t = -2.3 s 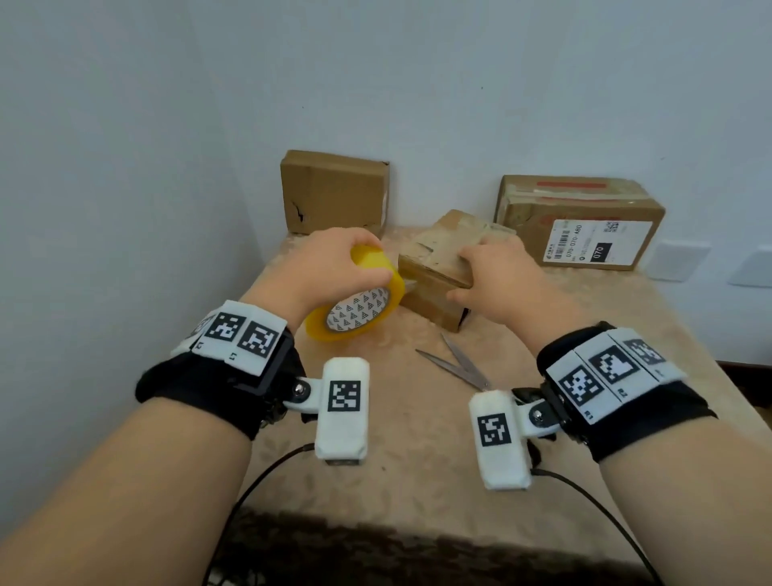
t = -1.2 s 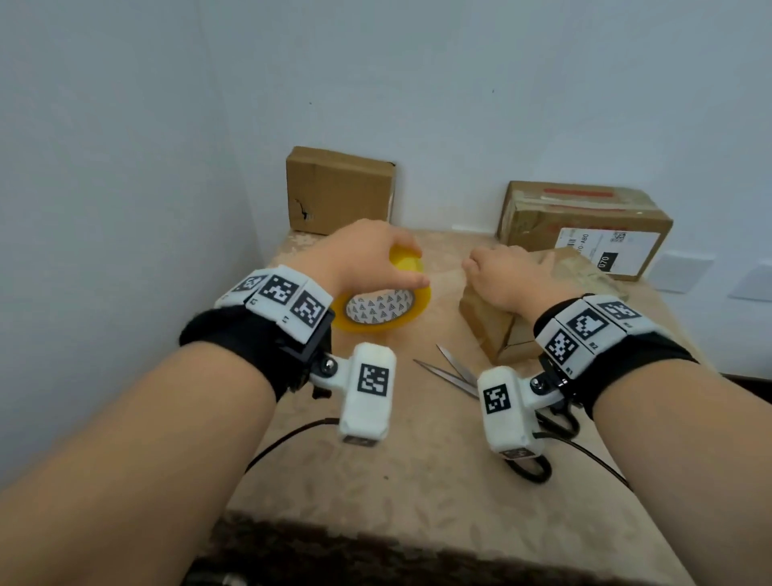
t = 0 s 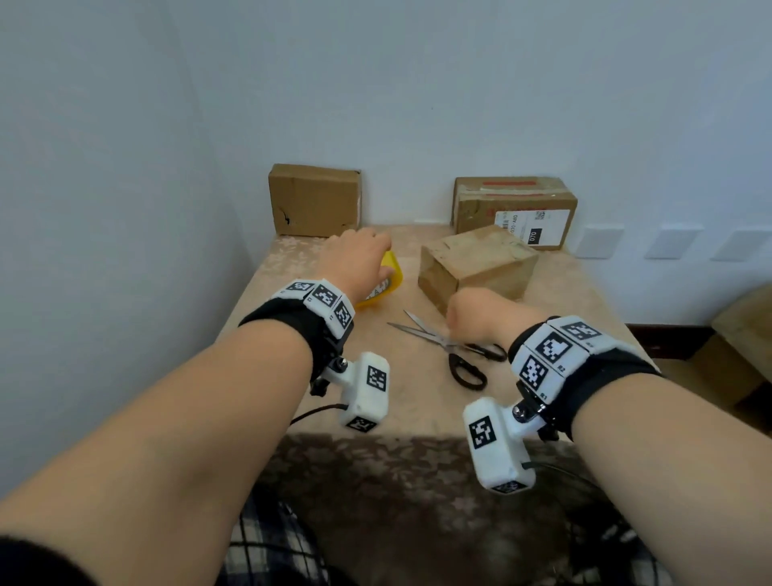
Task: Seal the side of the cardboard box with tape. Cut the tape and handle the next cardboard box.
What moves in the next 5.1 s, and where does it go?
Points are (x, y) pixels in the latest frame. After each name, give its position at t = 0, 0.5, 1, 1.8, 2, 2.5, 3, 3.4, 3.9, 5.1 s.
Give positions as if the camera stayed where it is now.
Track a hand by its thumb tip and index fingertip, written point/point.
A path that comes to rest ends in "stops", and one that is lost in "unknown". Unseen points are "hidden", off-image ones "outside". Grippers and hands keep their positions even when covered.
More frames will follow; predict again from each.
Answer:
black-handled scissors: (451, 346) (455, 343) (487, 315) (444, 293) (445, 294) (449, 295) (445, 290) (444, 290) (446, 287) (478, 320)
left hand: (392, 265)/(387, 246) (379, 266)/(391, 240) (382, 267)/(391, 239) (399, 251)/(379, 258) (402, 262)/(385, 270) (401, 266)/(384, 262) (402, 264)/(382, 257) (398, 264)/(379, 256) (394, 264)/(384, 266) (413, 272)/(411, 274)
right hand: (455, 330)/(459, 337) (471, 358)/(474, 347) (446, 305)/(478, 332) (422, 283)/(436, 305) (429, 284)/(438, 305) (429, 292)/(443, 307) (430, 279)/(438, 307) (430, 283)/(440, 305) (431, 284)/(444, 302) (480, 340)/(488, 329)

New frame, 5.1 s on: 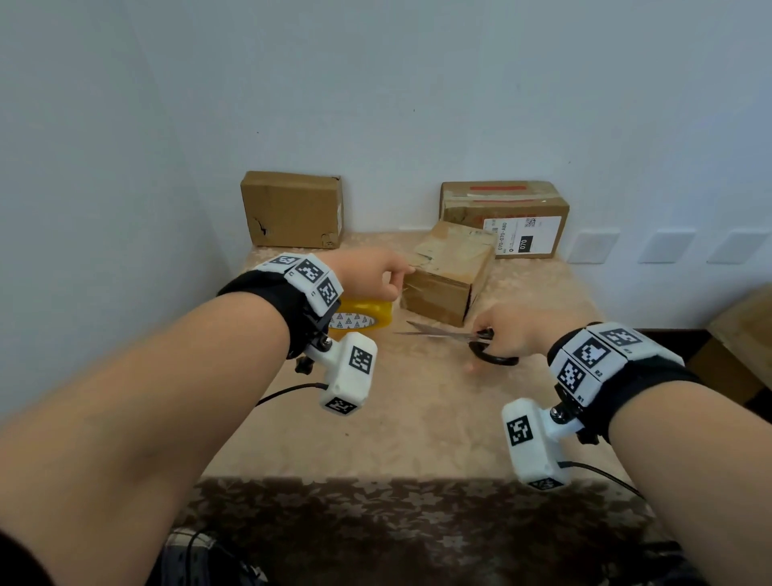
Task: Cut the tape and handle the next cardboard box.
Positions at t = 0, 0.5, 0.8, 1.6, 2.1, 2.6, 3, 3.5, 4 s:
yellow packing tape roll: (356, 315) (344, 295) (343, 300) (348, 300) (341, 309) (347, 308) (356, 284) (360, 294) (367, 293)
black-handled scissors: (466, 338) (439, 349) stops
left hand: (393, 289)/(391, 292) (363, 251)/(362, 256) (363, 253)/(361, 258) (381, 264)/(366, 262) (373, 260)/(368, 270) (369, 280)/(355, 292) (356, 241)/(351, 258) (388, 247)/(370, 275) (394, 251)/(371, 270)
right hand: (467, 362)/(476, 348) (406, 264)/(413, 251) (422, 284)/(415, 238) (377, 282)/(391, 241) (368, 278)/(378, 292) (383, 268)/(393, 278) (393, 240)/(400, 257) (450, 254)/(457, 263) (458, 261)/(465, 269)

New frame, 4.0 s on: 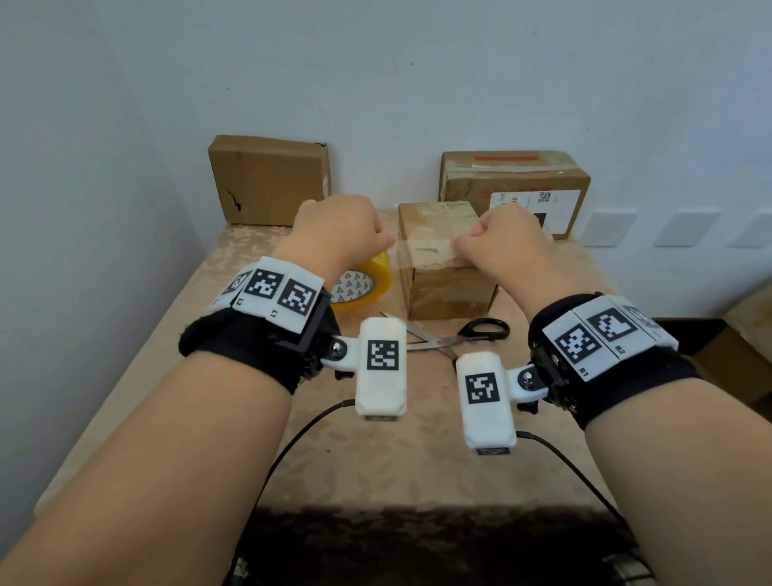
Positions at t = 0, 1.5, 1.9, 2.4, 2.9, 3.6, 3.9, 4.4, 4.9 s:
yellow packing tape roll: (355, 277) (319, 302) (335, 296) (342, 297) (349, 296) (344, 298) stops
small taped cardboard box: (446, 260) (432, 258) stops
black-handled scissors: (443, 344) (443, 344) (443, 344) (443, 344) (443, 344) (501, 338) (460, 347) (456, 347) (464, 347)
left hand: (387, 226)/(360, 249) (364, 285)/(366, 248) (371, 277)/(373, 238) (377, 276)/(381, 239) (392, 269)/(389, 238) (380, 265)/(376, 245) (377, 263)/(373, 243) (369, 248)/(358, 254) (379, 263)/(360, 267)
right hand: (464, 239)/(472, 249) (395, 247)/(402, 222) (405, 251)/(412, 220) (403, 259)/(418, 219) (467, 283)/(457, 271) (478, 348)/(476, 349) (429, 330)/(455, 369) (428, 361)/(444, 369) (439, 363)/(456, 373)

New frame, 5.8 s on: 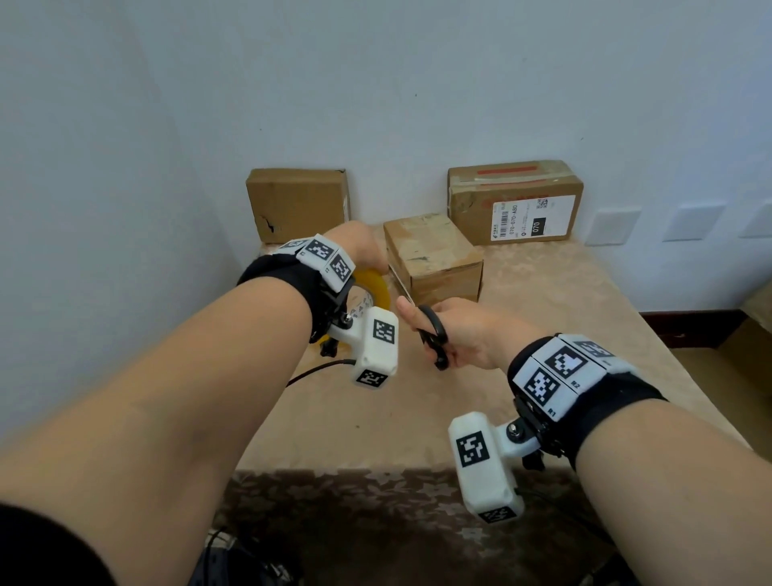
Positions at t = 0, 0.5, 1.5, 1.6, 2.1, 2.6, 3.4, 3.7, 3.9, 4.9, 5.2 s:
yellow packing tape roll: (359, 301) (360, 302) (333, 312) (332, 312) (329, 314) (322, 310) (339, 309) (340, 308) (339, 309) (325, 310) (330, 304)
small taped cardboard box: (434, 262) (434, 262) (434, 262) (434, 262) (434, 262) (403, 245) (435, 274) (440, 274) (441, 272) (430, 272) (430, 272)
black-handled scissors: (420, 317) (424, 319) (446, 322) (447, 323) (419, 340) stops
left hand: (387, 267)/(374, 266) (389, 274)/(377, 270) (367, 266)/(362, 272) (366, 266)/(363, 272) (358, 263)/(353, 270) (345, 253)/(347, 260) (360, 249)/(363, 256) (360, 251)/(362, 256) (361, 252)/(364, 259) (348, 255)/(349, 250) (349, 264)/(340, 275)
right hand: (387, 295)/(418, 335) (394, 302)/(413, 333) (404, 342)/(450, 346) (408, 348)/(456, 353) (433, 331)/(443, 325) (379, 260)/(399, 226) (419, 280)/(444, 240) (416, 271)/(425, 265) (412, 281)/(427, 237) (351, 265)/(357, 273) (362, 251)/(363, 260)

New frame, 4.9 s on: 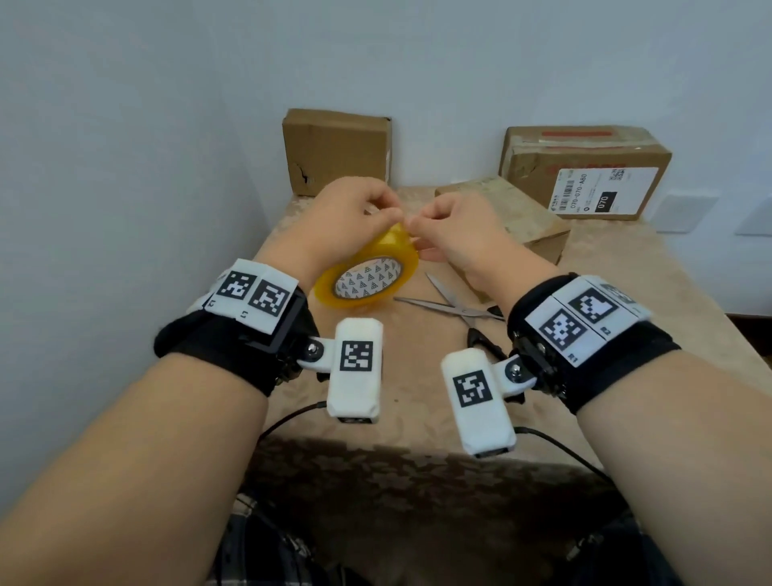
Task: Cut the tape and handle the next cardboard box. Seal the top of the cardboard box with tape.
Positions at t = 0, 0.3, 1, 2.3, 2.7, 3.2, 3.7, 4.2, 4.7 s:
yellow packing tape roll: (367, 268) (372, 262) (373, 250) (339, 257) stops
small taped cardboard box: (504, 233) (504, 233) (504, 233) (495, 234) (505, 217) (507, 200) (512, 195) (504, 200) (507, 220)
left hand: (401, 207)/(400, 203) (401, 219)/(387, 231) (399, 213)/(398, 209) (393, 272)/(391, 209) (467, 219)/(434, 192) (513, 182)/(436, 141) (453, 178)/(431, 174) (476, 212)/(444, 184) (512, 196)/(453, 131)
right hand: (402, 220)/(409, 229) (415, 205)/(416, 215) (427, 197)/(414, 192) (473, 257)/(476, 196) (524, 216)/(533, 213) (533, 192)/(523, 218) (578, 186)/(547, 200) (540, 170)/(544, 182) (523, 169)/(570, 101)

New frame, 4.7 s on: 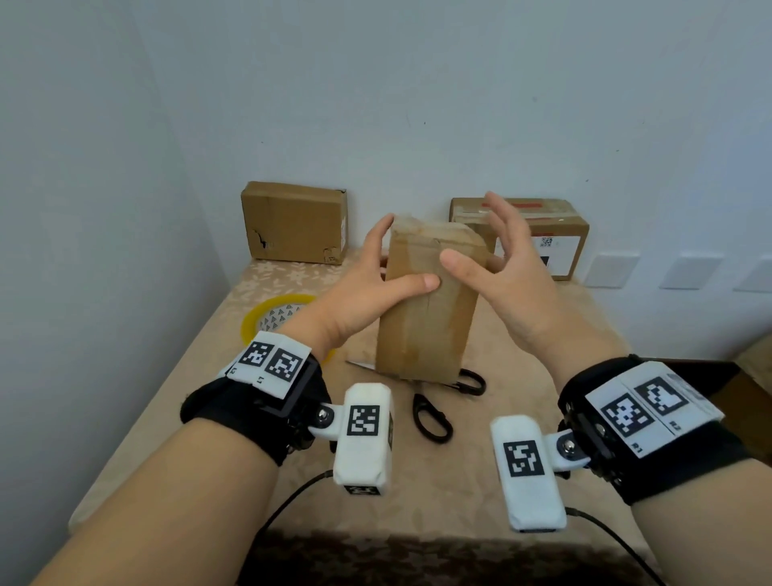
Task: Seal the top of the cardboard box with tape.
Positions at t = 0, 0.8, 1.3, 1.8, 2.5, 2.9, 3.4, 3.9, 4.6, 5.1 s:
yellow packing tape roll: (287, 325) (287, 325) (287, 325) (287, 325) (287, 325) (287, 325) (286, 335) (305, 296) (337, 353) (346, 330)
small taped cardboard box: (431, 300) (450, 299) stops
left hand: (439, 274)/(390, 213) (399, 272)/(408, 283) (355, 248)/(374, 272) (388, 289)/(388, 299) (379, 258)/(399, 292) (331, 240)/(356, 264) (327, 352)/(298, 353) (316, 275)/(307, 295) (373, 290)/(375, 275) (338, 254)/(328, 271)
right hand: (444, 254)/(485, 192) (460, 310)/(435, 245) (415, 308)/(443, 245) (414, 308)/(443, 247) (414, 305)/(444, 245) (402, 304)/(438, 246) (381, 301)/(393, 271) (379, 292)/(390, 264) (351, 254)/(351, 258) (331, 300)/(363, 252)

